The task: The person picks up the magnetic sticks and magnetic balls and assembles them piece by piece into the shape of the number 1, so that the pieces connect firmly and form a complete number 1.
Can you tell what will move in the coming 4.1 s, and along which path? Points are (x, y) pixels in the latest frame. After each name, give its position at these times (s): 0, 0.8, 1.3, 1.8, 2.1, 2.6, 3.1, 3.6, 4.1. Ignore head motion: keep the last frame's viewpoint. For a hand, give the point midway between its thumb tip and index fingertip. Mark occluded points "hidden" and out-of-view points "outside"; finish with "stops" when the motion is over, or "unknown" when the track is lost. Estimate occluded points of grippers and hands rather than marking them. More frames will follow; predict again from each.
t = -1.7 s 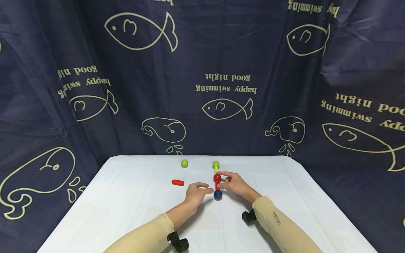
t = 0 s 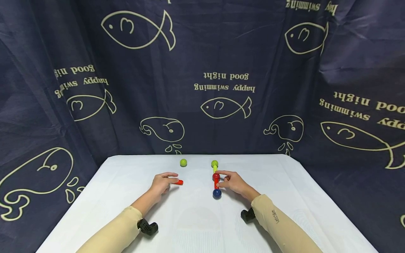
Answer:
red magnetic stick: (177, 182) (177, 182) (178, 182) (178, 182) (178, 183) (180, 183) (181, 186) (181, 189) (186, 188)
left hand: (177, 179) (178, 181) (178, 183) (179, 184) (179, 184) (180, 186) (180, 189) (182, 191) (187, 190)

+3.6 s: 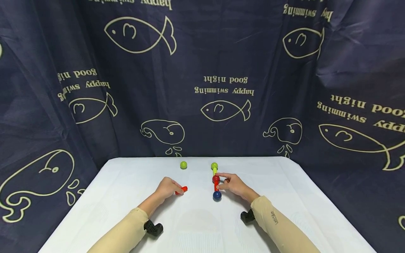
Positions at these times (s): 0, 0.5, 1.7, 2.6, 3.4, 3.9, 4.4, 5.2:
red magnetic stick: (182, 190) (187, 190) (203, 199) (213, 203) (214, 202) (215, 203) stops
left hand: (182, 193) (188, 192) (204, 202) (213, 205) (214, 205) stops

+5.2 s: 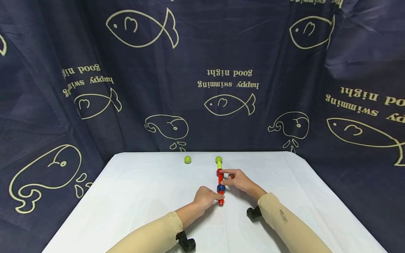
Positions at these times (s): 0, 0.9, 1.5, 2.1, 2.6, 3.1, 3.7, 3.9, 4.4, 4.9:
left hand: (220, 200) (221, 198) (209, 186) (199, 176) (191, 164) (187, 159) stops

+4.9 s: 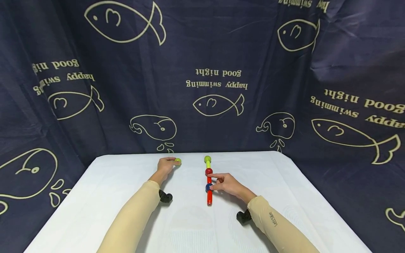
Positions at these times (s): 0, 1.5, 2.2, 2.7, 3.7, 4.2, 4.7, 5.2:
green magnetic ball: (178, 162) (180, 163) (186, 165) (189, 169) (193, 181) (196, 188) (199, 196) (203, 205)
left hand: (178, 162) (180, 163) (186, 165) (190, 168) (193, 180) (196, 187) (199, 196) (204, 204)

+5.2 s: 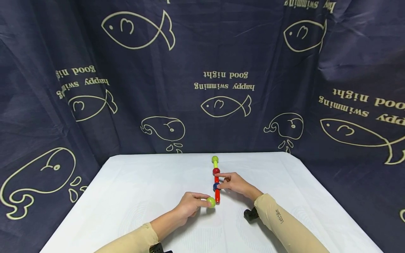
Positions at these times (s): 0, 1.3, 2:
left hand: (212, 203) (217, 210) (218, 210)

